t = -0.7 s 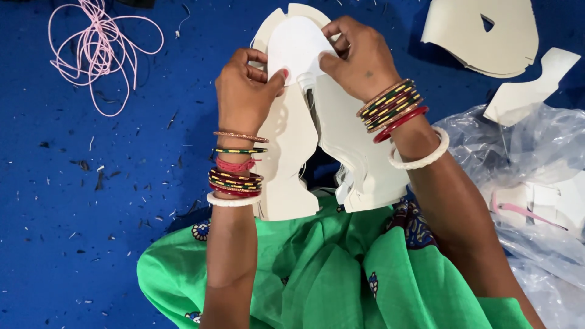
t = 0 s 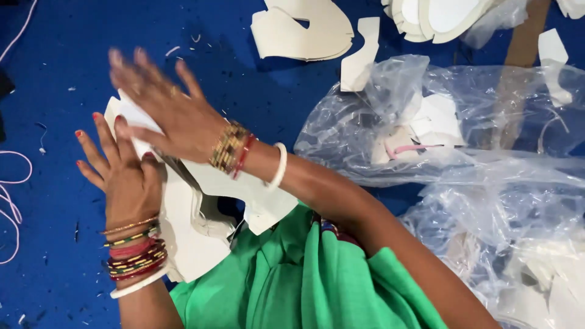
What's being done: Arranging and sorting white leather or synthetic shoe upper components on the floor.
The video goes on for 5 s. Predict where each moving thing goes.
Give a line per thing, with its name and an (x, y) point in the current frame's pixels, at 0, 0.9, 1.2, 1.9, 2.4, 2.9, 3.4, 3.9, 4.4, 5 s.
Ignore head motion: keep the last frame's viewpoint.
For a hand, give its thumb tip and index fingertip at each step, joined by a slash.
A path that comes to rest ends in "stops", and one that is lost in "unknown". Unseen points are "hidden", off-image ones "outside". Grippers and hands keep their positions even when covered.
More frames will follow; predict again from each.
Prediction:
cream U-shaped shoe upper: (309, 27) outside outside (132, 140) (194, 143) stops
bundle of small white pieces with pink tie: (400, 146) (400, 146) (400, 146) (400, 146) (400, 146) (400, 146) (400, 146) (412, 130) (514, 56) (366, 98)
left hand: (153, 159)/(119, 119) (83, 185)/(64, 135) (79, 170)/(49, 138) (130, 219)/(113, 195) (178, 242)/(136, 225) (131, 250)/(122, 235) (168, 259)/(170, 233) (386, 176)/(386, 159) (389, 181)/(386, 156) (367, 154)/(337, 122)
right hand: (133, 135)/(124, 91) (287, 22)/(285, 19) outside (226, 129)/(188, 108) (263, 140)/(258, 106) (456, 94)/(457, 90) (412, 138)/(454, 119) (419, 135)/(428, 130) (539, 84)/(545, 85) (416, 123)/(416, 112)

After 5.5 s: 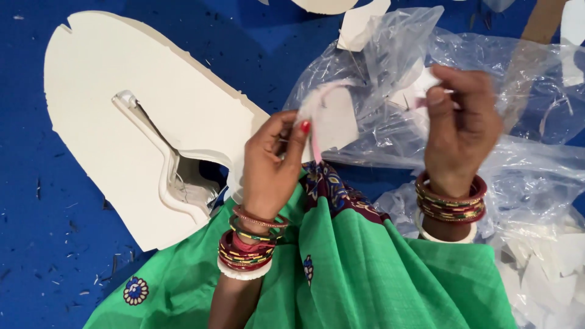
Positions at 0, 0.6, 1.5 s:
bundle of small white pieces with pink tie: (331, 114) (326, 130) (198, 109)
left hand: (303, 124)/(307, 117) (309, 133)/(311, 122) (187, 125)/(180, 107)
right hand: (426, 87)/(432, 73) (352, 106)/(355, 90) (335, 161)/(327, 143)

